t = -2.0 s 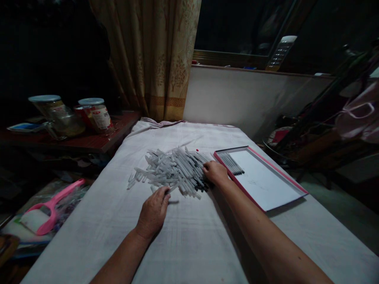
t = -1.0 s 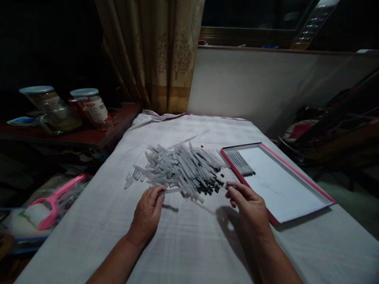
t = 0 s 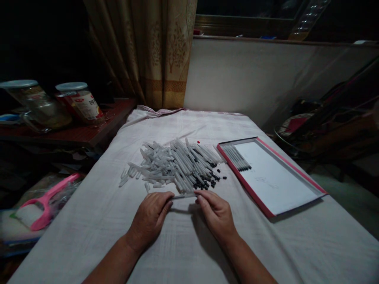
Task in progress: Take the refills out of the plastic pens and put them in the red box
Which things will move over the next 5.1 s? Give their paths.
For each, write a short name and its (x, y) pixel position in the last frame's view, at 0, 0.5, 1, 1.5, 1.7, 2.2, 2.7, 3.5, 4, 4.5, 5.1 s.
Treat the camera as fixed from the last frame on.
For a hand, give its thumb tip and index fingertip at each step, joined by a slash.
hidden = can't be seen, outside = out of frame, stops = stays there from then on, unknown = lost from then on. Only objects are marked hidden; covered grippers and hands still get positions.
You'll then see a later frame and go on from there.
translucent pen barrel: (178, 196) (175, 198) (175, 197) (175, 197) (176, 198) (179, 200) (182, 202) stops
small black end plug: hidden hidden hidden hidden (213, 183) (191, 200) (187, 202) (189, 205) (189, 203) (188, 205) hidden
left hand: (170, 203)/(173, 196) (171, 203)/(173, 198) (169, 203)/(176, 195) (166, 202)/(174, 194) (169, 203)/(176, 196) (173, 207)/(179, 198) (175, 209)/(182, 201) stops
right hand: (202, 196)/(194, 192) (212, 190)/(205, 184) (215, 188)/(211, 185) (216, 187)/(213, 185) (215, 187)/(209, 184) (191, 202)/(189, 198) (190, 204)/(185, 204) (191, 203)/(191, 215) (192, 204)/(187, 203) (191, 206)/(188, 206) (192, 206)/(188, 207)

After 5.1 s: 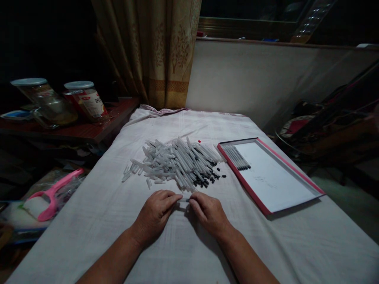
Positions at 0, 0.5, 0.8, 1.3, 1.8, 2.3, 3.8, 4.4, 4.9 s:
translucent pen barrel: (184, 200) (184, 201) (185, 202) (185, 202) (180, 201) (186, 192) (181, 197) (244, 153) (240, 155)
clear pen cap: (149, 184) (149, 184) (149, 184) (149, 184) (149, 186) (149, 189) (170, 196) (238, 148) (236, 149)
left hand: (176, 203)/(183, 197) (177, 206)/(184, 199) (177, 207)/(185, 200) (177, 206)/(186, 198) (170, 198)/(175, 190) (147, 187)/(149, 184) (166, 199)/(171, 191) (162, 188)/(162, 180) (163, 190)/(163, 182)
right hand: (191, 202)/(188, 203) (189, 202)/(188, 208) (189, 201)/(191, 212) (189, 199)/(193, 215) (192, 200)/(186, 199) (202, 189)/(199, 190) (196, 196)/(191, 198) (249, 157)/(247, 158) (244, 158)/(242, 155)

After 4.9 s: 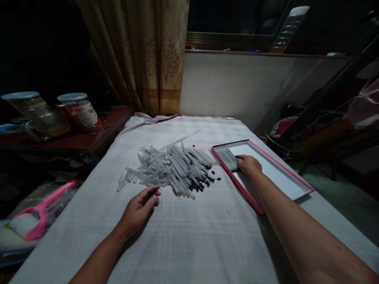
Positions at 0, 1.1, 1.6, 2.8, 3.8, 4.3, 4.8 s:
left hand: (158, 197)/(159, 188) (159, 198)/(161, 191) (160, 198)/(162, 193) (161, 204)/(165, 197) (155, 199)/(158, 192) (156, 201)/(161, 195) (161, 205)/(165, 198)
right hand: (238, 160)/(235, 157) (208, 160)/(207, 160) (207, 160)/(206, 161) (197, 171)/(200, 174) (212, 185)/(211, 186) (211, 187)/(210, 187) (205, 187)/(198, 181)

